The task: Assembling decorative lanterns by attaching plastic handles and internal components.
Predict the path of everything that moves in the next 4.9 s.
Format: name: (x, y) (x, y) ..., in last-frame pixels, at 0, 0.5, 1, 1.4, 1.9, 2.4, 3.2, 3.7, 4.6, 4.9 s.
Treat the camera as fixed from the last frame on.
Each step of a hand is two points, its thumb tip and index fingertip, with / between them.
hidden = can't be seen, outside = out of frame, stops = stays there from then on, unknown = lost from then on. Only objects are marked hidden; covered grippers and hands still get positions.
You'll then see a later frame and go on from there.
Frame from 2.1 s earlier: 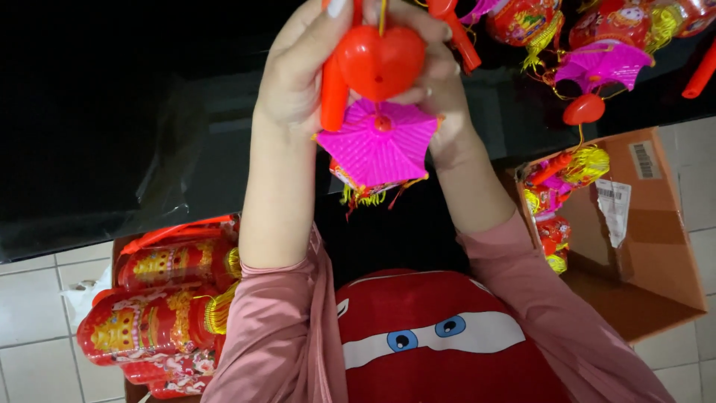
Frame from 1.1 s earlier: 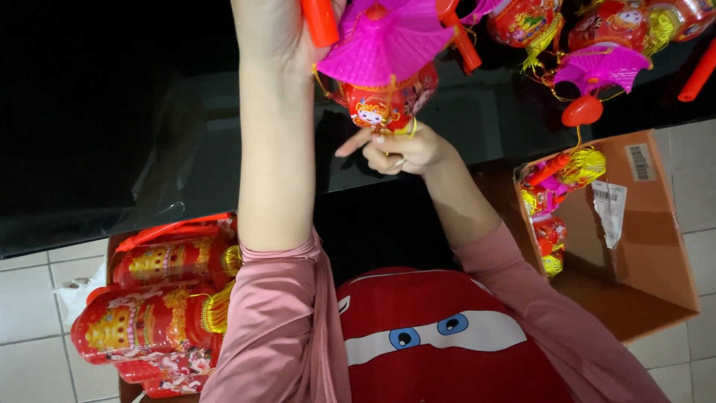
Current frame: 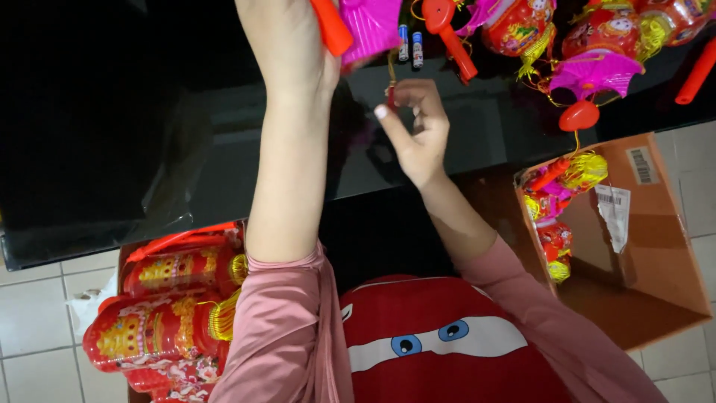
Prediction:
red lantern with pink roof and yellow tassel: (369, 31) (382, 46) (391, 86) (387, 67) (370, 66) (367, 75) (335, 71) (331, 79) (373, 60) (347, 49)
red plastic tube handle: (330, 22) (323, 28) (347, 51) (267, 72) (297, 97) (296, 98) (307, 76) (321, 136) (253, 72) (315, 90)
left hand: (277, 64)/(293, 57) (281, 46)/(295, 38) outside (280, 25)/(281, 20) (294, 73)/(302, 75) (272, 77)/(305, 68) (356, 108)/(316, 57) (328, 122)/(331, 90) (241, 60)/(263, 31) (295, 67)/(314, 51)
right hand: (382, 106)/(392, 99) (360, 109)/(375, 97) (386, 128)/(393, 34) (421, 69)/(399, 34) (402, 73)/(390, 35) (397, 78)/(386, 40) (400, 101)/(396, 24) (371, 119)/(374, 50) (362, 103)/(417, 50) (337, 93)/(378, 46)

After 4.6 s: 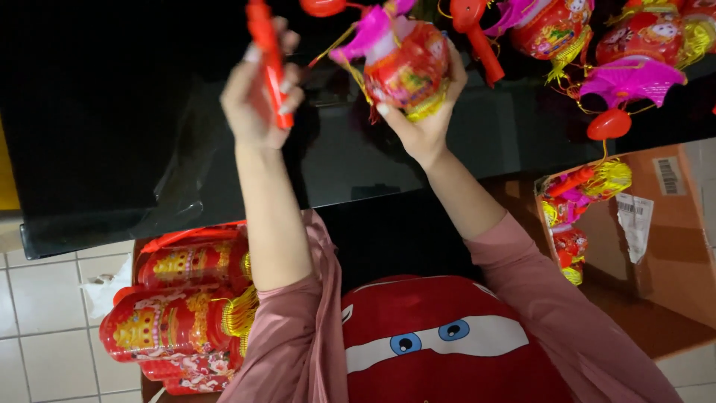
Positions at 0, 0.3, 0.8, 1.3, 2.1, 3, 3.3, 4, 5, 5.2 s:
red lantern with pink roof and yellow tassel: (401, 62) (370, 46) (351, 4) stops
red plastic tube handle: (272, 67) (335, 89) (360, 53) (356, 58) (359, 67) (364, 68) (362, 65) (356, 55) (356, 64) (361, 66)
left hand: (261, 55)/(283, 25) (316, 65)/(336, 48) (346, 30)/(355, 10) (319, 38)/(338, 21) (314, 47)/(331, 34) (319, 49)/(334, 34) (319, 47)/(334, 31) (360, 63)/(336, 52) (366, 76)/(341, 71) (370, 83)/(344, 76)
right hand: (382, 102)/(443, 50) (355, 90)/(401, 42) (391, 83)/(383, 87) (400, 69)/(382, 98) (391, 88)/(396, 74) (397, 86)/(393, 61) (391, 86)/(394, 61) (380, 91)/(381, 68) (421, 68)/(431, 65) (427, 73)/(433, 68)

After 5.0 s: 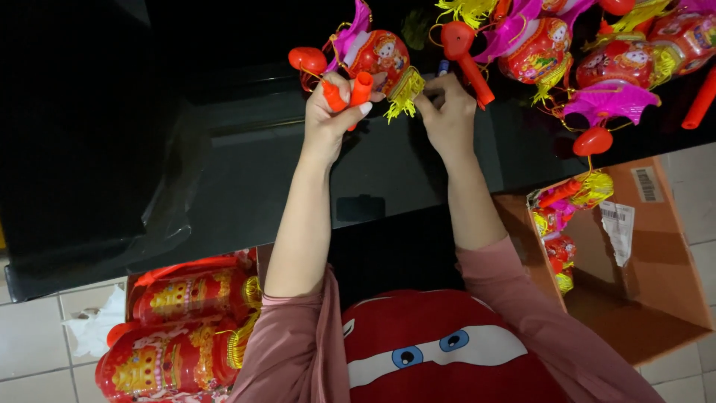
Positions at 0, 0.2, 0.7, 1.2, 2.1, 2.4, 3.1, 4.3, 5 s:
red plastic tube handle: (359, 95) (364, 97) (356, 96) (361, 99) (372, 106) (368, 100) (376, 103) (372, 80) (364, 94)
small blue and white battery: hidden hidden hidden (433, 112) hidden hidden hidden (358, 53) hidden
small blue and white battery: (443, 67) (443, 67) (443, 67) (443, 67) (443, 67) (443, 67) (407, 72) hidden hidden
left hand: (369, 106)/(345, 102) (373, 113)/(348, 108) (366, 111)/(339, 107) (372, 113)/(346, 110) (382, 117)/(355, 118) (379, 115)/(352, 112) (385, 117)/(361, 114) (305, 71)/(329, 73) (323, 72)/(325, 46)
right hand: (417, 94)/(426, 90) (423, 99)/(429, 94) (402, 118)/(400, 97) (436, 118)/(438, 102) (395, 100)/(395, 96) (429, 64)/(436, 50) (423, 84)/(435, 62) (382, 107)/(378, 84) (378, 111)/(377, 96)

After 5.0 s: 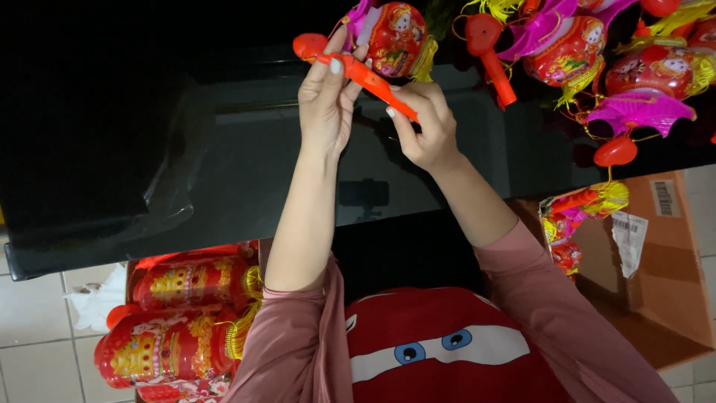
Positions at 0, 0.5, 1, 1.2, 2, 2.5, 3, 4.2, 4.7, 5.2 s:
red lantern with pink roof and yellow tassel: (392, 37) (392, 37) (392, 37) (392, 37) (392, 37) (392, 37) (392, 37) (448, 123) (390, 116) (395, 118)
red plastic tube handle: (380, 88) (384, 85) (387, 89) (394, 94) (390, 97) (394, 109) (391, 108) (448, 131) (501, 113) (478, 111)
left hand: (338, 63)/(342, 34) (355, 66)/(353, 44) (362, 71)/(360, 45) (366, 72)/(361, 48) (372, 79)/(371, 60) (371, 85)/(373, 67) (376, 82)/(376, 64) (418, 141)/(343, 39) (391, 132)/(372, 86) (393, 134)/(362, 77)
right hand: (394, 108)/(394, 92) (408, 107)/(403, 85) (407, 94)/(401, 107) (385, 112)/(403, 93) (388, 111)/(391, 88) (399, 103)/(380, 87) (399, 99)/(374, 100) (459, 153)/(441, 155) (523, 108)/(477, 92) (494, 107)/(465, 81)

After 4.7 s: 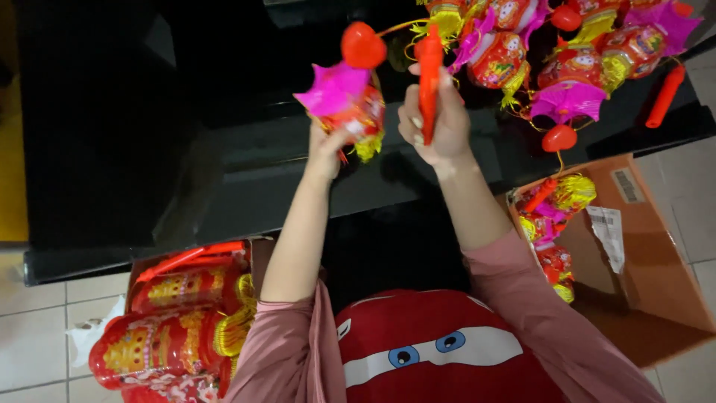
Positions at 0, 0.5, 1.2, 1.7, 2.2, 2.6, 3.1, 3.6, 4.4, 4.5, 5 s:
red lantern with pink roof and yellow tassel: (347, 103) (348, 100) (362, 100) (343, 101) (349, 101) (346, 97) (363, 101) (400, 100) (393, 114) (401, 108) (390, 104)
red plastic tube handle: (430, 87) (425, 103) (477, 67) (425, 71) (411, 100) (420, 115) (405, 96) (442, 73) (434, 79) (444, 75) (436, 76)
left hand: (357, 128)/(341, 95) (357, 126)/(330, 86) (374, 129)/(332, 82) (342, 112)/(333, 93) (368, 131)/(334, 94) (351, 122)/(324, 98) (374, 140)/(340, 106) (345, 115)/(353, 114) (348, 124)/(347, 114) (352, 124)/(353, 118) (392, 152)/(381, 124)
right hand: (444, 80)/(409, 74) (437, 98)/(411, 80) (472, 73)/(450, 71) (443, 58)/(406, 53) (377, 121)/(387, 104) (396, 124)/(400, 123) (381, 127)/(385, 88) (414, 127)/(419, 90) (411, 130)/(422, 86) (412, 130)/(424, 85) (405, 131)/(421, 80)

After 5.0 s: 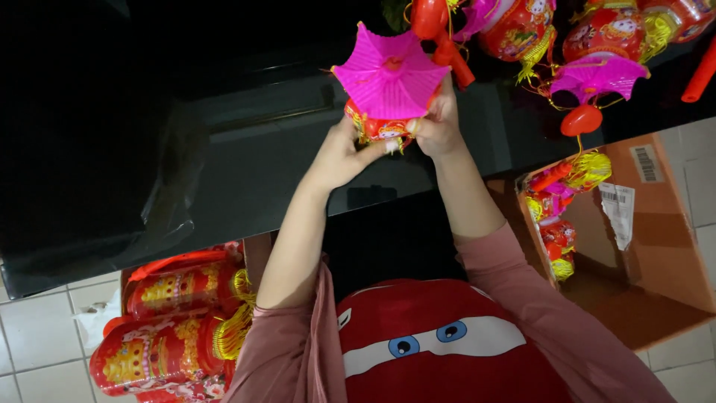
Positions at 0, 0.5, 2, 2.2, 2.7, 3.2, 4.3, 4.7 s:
red lantern with pink roof and yellow tassel: (388, 90) (417, 65) (317, 90) (315, 87) (317, 89) (323, 95) (272, 95) (272, 95)
red plastic tube handle: (443, 54) hidden (392, 110) (393, 105) (401, 98) (394, 107) stops
left hand: (391, 148)/(378, 114) (382, 144)/(379, 139) (314, 99)/(298, 76) (311, 96)/(299, 77) (317, 94)/(306, 82) (319, 96)/(291, 97) (370, 80)/(379, 64) (364, 84)/(369, 71)
right hand: (406, 122)/(425, 59) (430, 97)/(439, 52) (386, 105)/(376, 89) (387, 101)/(379, 80) (396, 96)/(394, 71) (396, 104)/(387, 85) (406, 109)/(396, 107) (402, 124)/(401, 101)

